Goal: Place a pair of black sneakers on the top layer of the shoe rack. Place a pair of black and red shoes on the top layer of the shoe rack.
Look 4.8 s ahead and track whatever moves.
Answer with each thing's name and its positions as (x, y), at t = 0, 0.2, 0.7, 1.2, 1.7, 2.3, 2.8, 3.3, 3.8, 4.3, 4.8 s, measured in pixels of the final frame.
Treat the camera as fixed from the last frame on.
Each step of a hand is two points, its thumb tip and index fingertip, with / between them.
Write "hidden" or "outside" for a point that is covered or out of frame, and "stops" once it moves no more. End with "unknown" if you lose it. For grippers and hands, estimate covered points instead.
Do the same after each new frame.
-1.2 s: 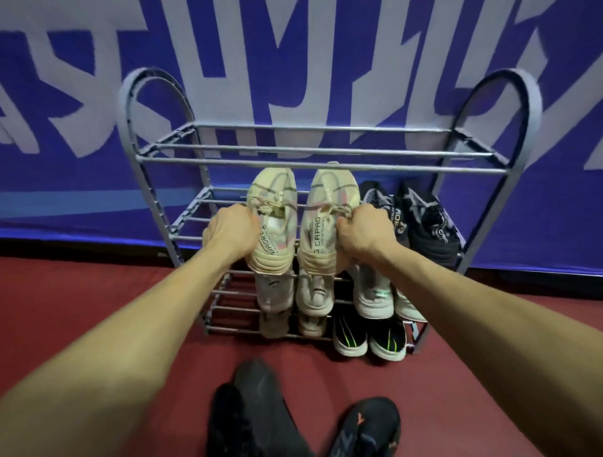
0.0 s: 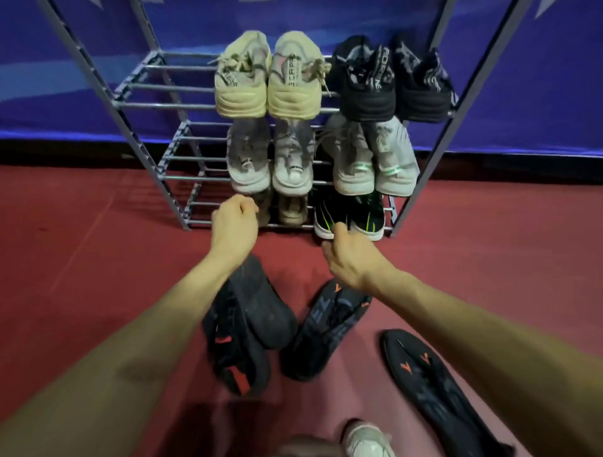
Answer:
black sneaker with orange logo: (325, 327) (325, 327) (335, 324) (356, 327) (419, 353) (406, 310) (363, 107) outside (359, 3) outside outside
black sneaker with orange logo: (438, 396) (438, 396) (438, 396) (441, 404) (438, 427) (440, 365) (450, 173) outside outside outside outside
left hand: (243, 202)/(257, 207) (285, 274)/(294, 284) (329, 326)/(314, 315) (352, 314)/(339, 317) (418, 360)/(408, 367) (401, 313)/(392, 322) (325, 81)/(311, 119) outside outside (313, 42)/(316, 74) (223, 300)/(218, 321)
right hand: (325, 245)/(334, 245) (353, 299)/(360, 293) (427, 352)/(435, 349) (477, 407)/(477, 399) (471, 456)/(473, 453) (462, 370)/(468, 379) (508, 170)/(539, 189) outside outside (405, 13)/(415, 20) (278, 284)/(287, 285)

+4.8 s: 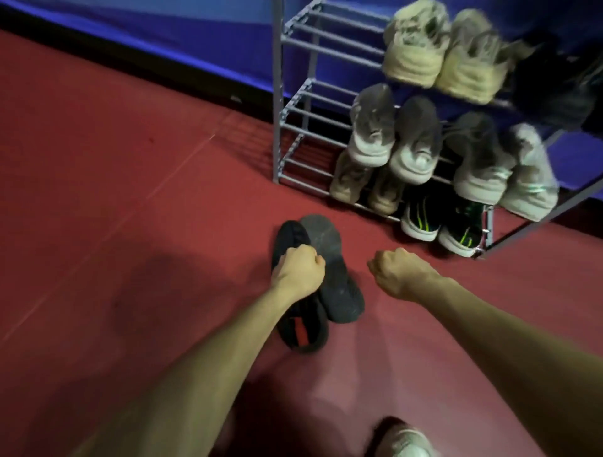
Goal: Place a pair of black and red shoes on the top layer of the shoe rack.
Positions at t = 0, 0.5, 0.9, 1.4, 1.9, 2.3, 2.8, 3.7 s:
black and red shoe: (298, 294) (298, 285) (288, 281) (250, 295) (251, 297) (237, 248) outside outside
black and red shoe: (334, 269) (331, 267) (327, 264) (290, 272) (300, 299) (301, 255) outside outside
left hand: (316, 256)/(310, 274) (289, 287)/(276, 292) (275, 303)/(266, 310) (236, 315)/(229, 317) (237, 306)/(228, 317) (215, 250)/(208, 261) outside outside
right hand: (372, 262)/(375, 266) (343, 298)/(356, 298) (333, 296)/(359, 280) (325, 298)/(333, 287) (324, 316)/(330, 318) (317, 262)/(327, 268) outside outside

